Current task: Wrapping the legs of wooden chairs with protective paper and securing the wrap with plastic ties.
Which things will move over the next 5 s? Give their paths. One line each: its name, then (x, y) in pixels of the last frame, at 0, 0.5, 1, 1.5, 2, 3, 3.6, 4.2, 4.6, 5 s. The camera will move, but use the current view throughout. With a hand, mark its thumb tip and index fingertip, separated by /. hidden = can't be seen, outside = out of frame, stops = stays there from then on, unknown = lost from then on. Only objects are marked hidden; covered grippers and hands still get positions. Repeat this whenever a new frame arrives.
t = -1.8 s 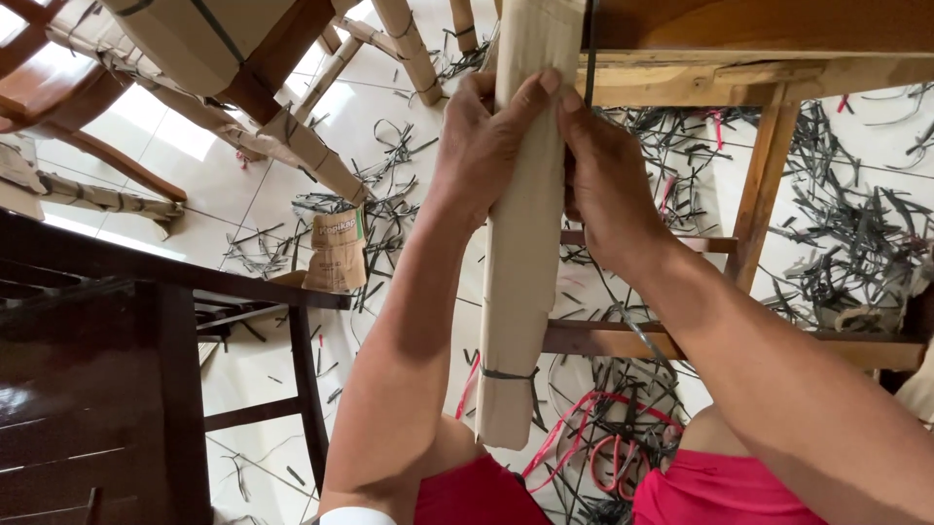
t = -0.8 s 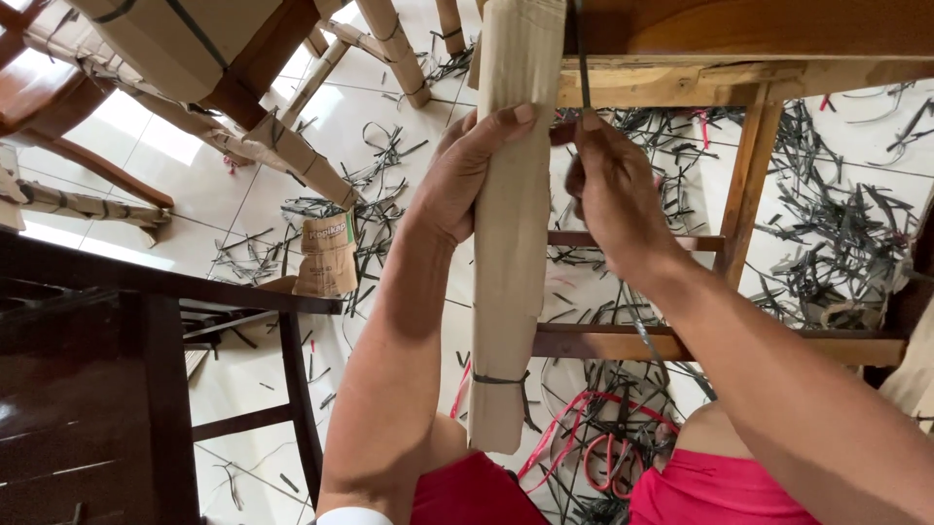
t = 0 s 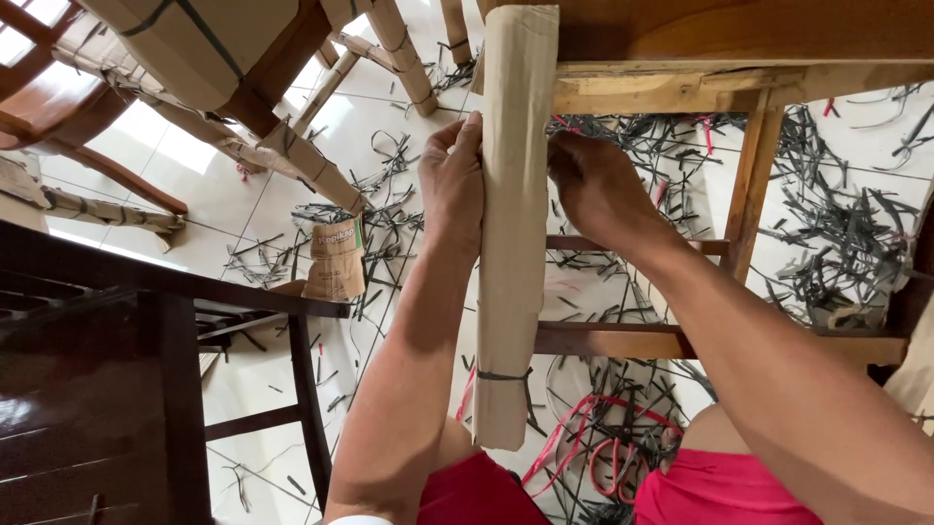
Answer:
dark plastic tie strip: (558, 139) (550, 133) (604, 124) (646, 124) (655, 223) (560, 196) (558, 196) (539, 197) (505, 210) (483, 201)
left hand: (471, 112)/(465, 126) (478, 115)/(488, 140) (569, 104)/(574, 98) (568, 116)/(594, 87) (593, 115)/(597, 104) (576, 131)/(602, 105) (562, 103)/(562, 89) (549, 116)/(549, 103) (520, 106)/(521, 113) (509, 99)/(501, 119)
right hand: (554, 160)/(533, 171) (540, 156)/(531, 177) (610, 113)/(595, 143) (646, 92)/(633, 125) (666, 74)/(624, 74) (582, 123)/(575, 113) (587, 121)/(570, 88) (590, 108)/(580, 123) (563, 130)/(552, 137) (572, 99)/(567, 118)

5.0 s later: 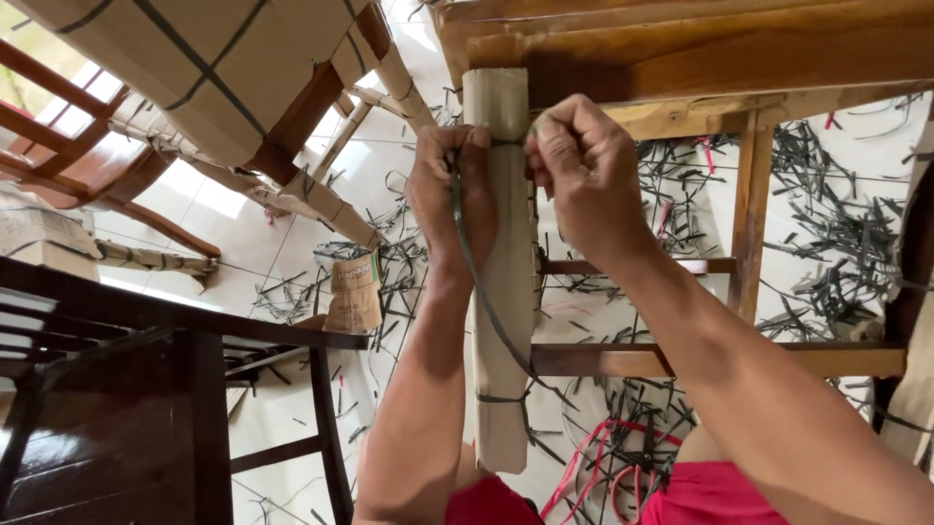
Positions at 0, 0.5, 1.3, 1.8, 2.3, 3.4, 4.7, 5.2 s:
dark plastic tie strip: (463, 226) (473, 225) (520, 201) (571, 199) (643, 159) (687, 162) (697, 152) (698, 146)
left hand: (480, 133)/(475, 151) (494, 130)/(484, 149) (520, 144)/(537, 132) (542, 142)/(564, 101) (552, 122)/(549, 118) (555, 143)/(557, 142) (532, 156)/(517, 103) (530, 162)/(508, 105)
right hand: (539, 130)/(535, 147) (554, 123)/(548, 147) (561, 147)/(548, 161) (552, 153)/(548, 153) (560, 156)/(548, 170) (565, 148)/(553, 130) (554, 138)/(558, 126) (543, 147)/(529, 133)

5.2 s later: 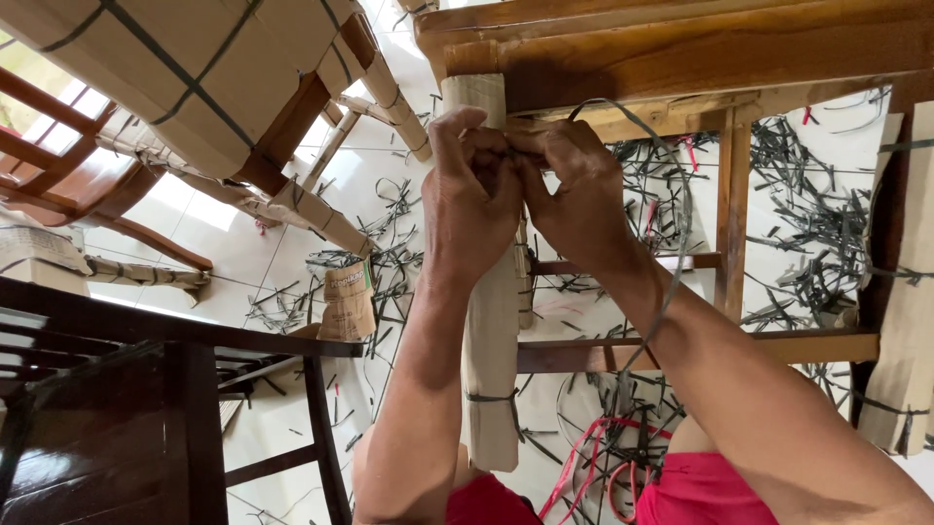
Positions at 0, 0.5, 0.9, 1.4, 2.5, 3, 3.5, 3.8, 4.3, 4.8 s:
dark plastic tie strip: (664, 149) (652, 153) (623, 155) (565, 120) (557, 191) hidden hidden hidden (624, 239) hidden
red-handled scissors: (628, 484) (628, 484) (628, 484) (628, 484) (628, 484) (628, 484) (628, 484) (628, 484) (600, 443) (601, 454)
left hand: (506, 168)/(480, 114) (499, 156)/(502, 136) (513, 165)/(518, 144) (491, 148)/(503, 147) (540, 153)/(539, 141) unknown
right hand: (517, 153)/(503, 140) (519, 155)/(510, 151) (529, 154)/(524, 146) (531, 144)/(528, 152) (571, 227)/(565, 236) (594, 356)/(588, 342) (627, 392)/(630, 405) (575, 417)/(594, 422) (602, 441)/(619, 419) (618, 447)/(641, 409)

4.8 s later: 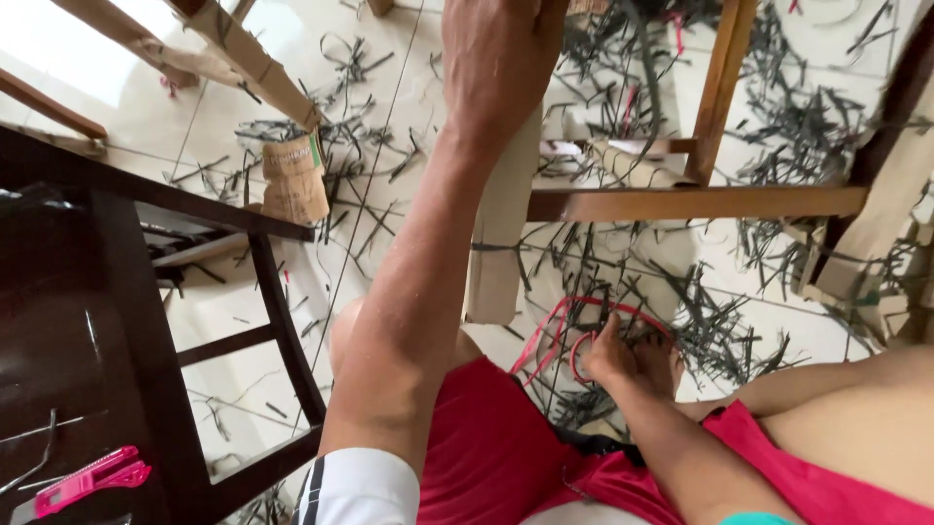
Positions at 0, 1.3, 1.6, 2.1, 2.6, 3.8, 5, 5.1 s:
dark plastic tie strip: hidden (509, 40) (513, 38) (527, 27) (469, 46) outside (530, 95) (526, 109)
red-handled scissors: (587, 347) (661, 109) (620, 69) (594, 44) (617, 45) (554, 354) (547, 359) (547, 359)
right hand: (595, 348)/(617, 314) (635, 144)/(694, 68) (612, 115)/(648, 40) (589, 93)/(622, 19) (587, 83)/(631, 32) (580, 359)/(578, 360) (598, 257)/(592, 234) (593, 214)/(595, 136)

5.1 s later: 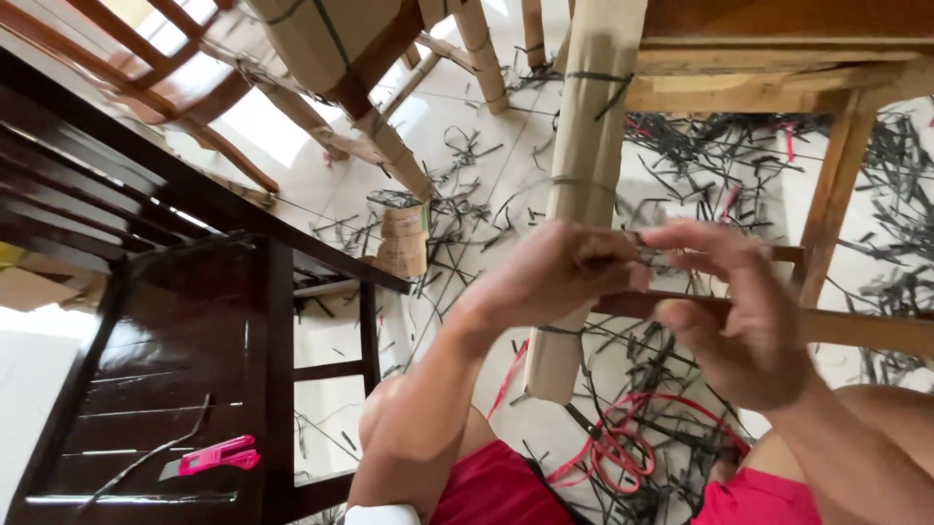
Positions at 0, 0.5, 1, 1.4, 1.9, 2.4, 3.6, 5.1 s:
dark plastic tie strip: (613, 211) (726, 342) (664, 216) (625, 250) (624, 226) (634, 211) (567, 176) (598, 253)
left hand: (627, 278)/(633, 278) (586, 216)/(578, 185) (603, 227)/(577, 192) (563, 205)/(572, 226) (531, 178)/(526, 225) (601, 197)/(595, 195) (587, 196)/(588, 195) (593, 198)/(605, 185)
right hand: (666, 314)/(675, 246) (732, 228)/(721, 252) (675, 242)/(652, 239) (633, 252)/(627, 260) (648, 231)/(635, 250) (663, 211)/(644, 232) (626, 206)/(622, 215) (623, 201)/(625, 181)

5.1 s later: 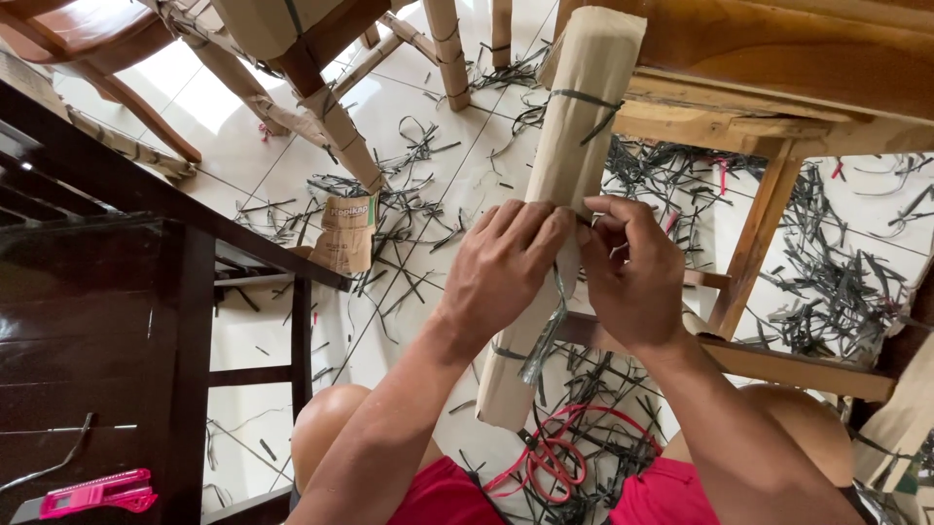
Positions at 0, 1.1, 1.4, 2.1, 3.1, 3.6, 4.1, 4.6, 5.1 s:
dark plastic tie strip: (559, 277) (503, 262) (492, 255) (548, 286) (638, 176) (656, 192) (652, 189) (645, 188) (644, 166)
left hand: (559, 220)/(572, 208) (543, 217)/(539, 220) (531, 207)/(522, 219) (610, 226)/(603, 234) (578, 222)/(587, 206) (574, 222)/(589, 212) (568, 221)/(581, 215) (569, 219)/(583, 212) (562, 219)/(581, 210)
right hand: (586, 224)/(590, 203) (594, 224)/(591, 244) (586, 235)/(579, 259) (596, 233)/(583, 251) (591, 235)/(585, 232) (576, 237)/(571, 224) (571, 250)/(570, 231) (576, 244)/(576, 226) (586, 242)/(582, 206)

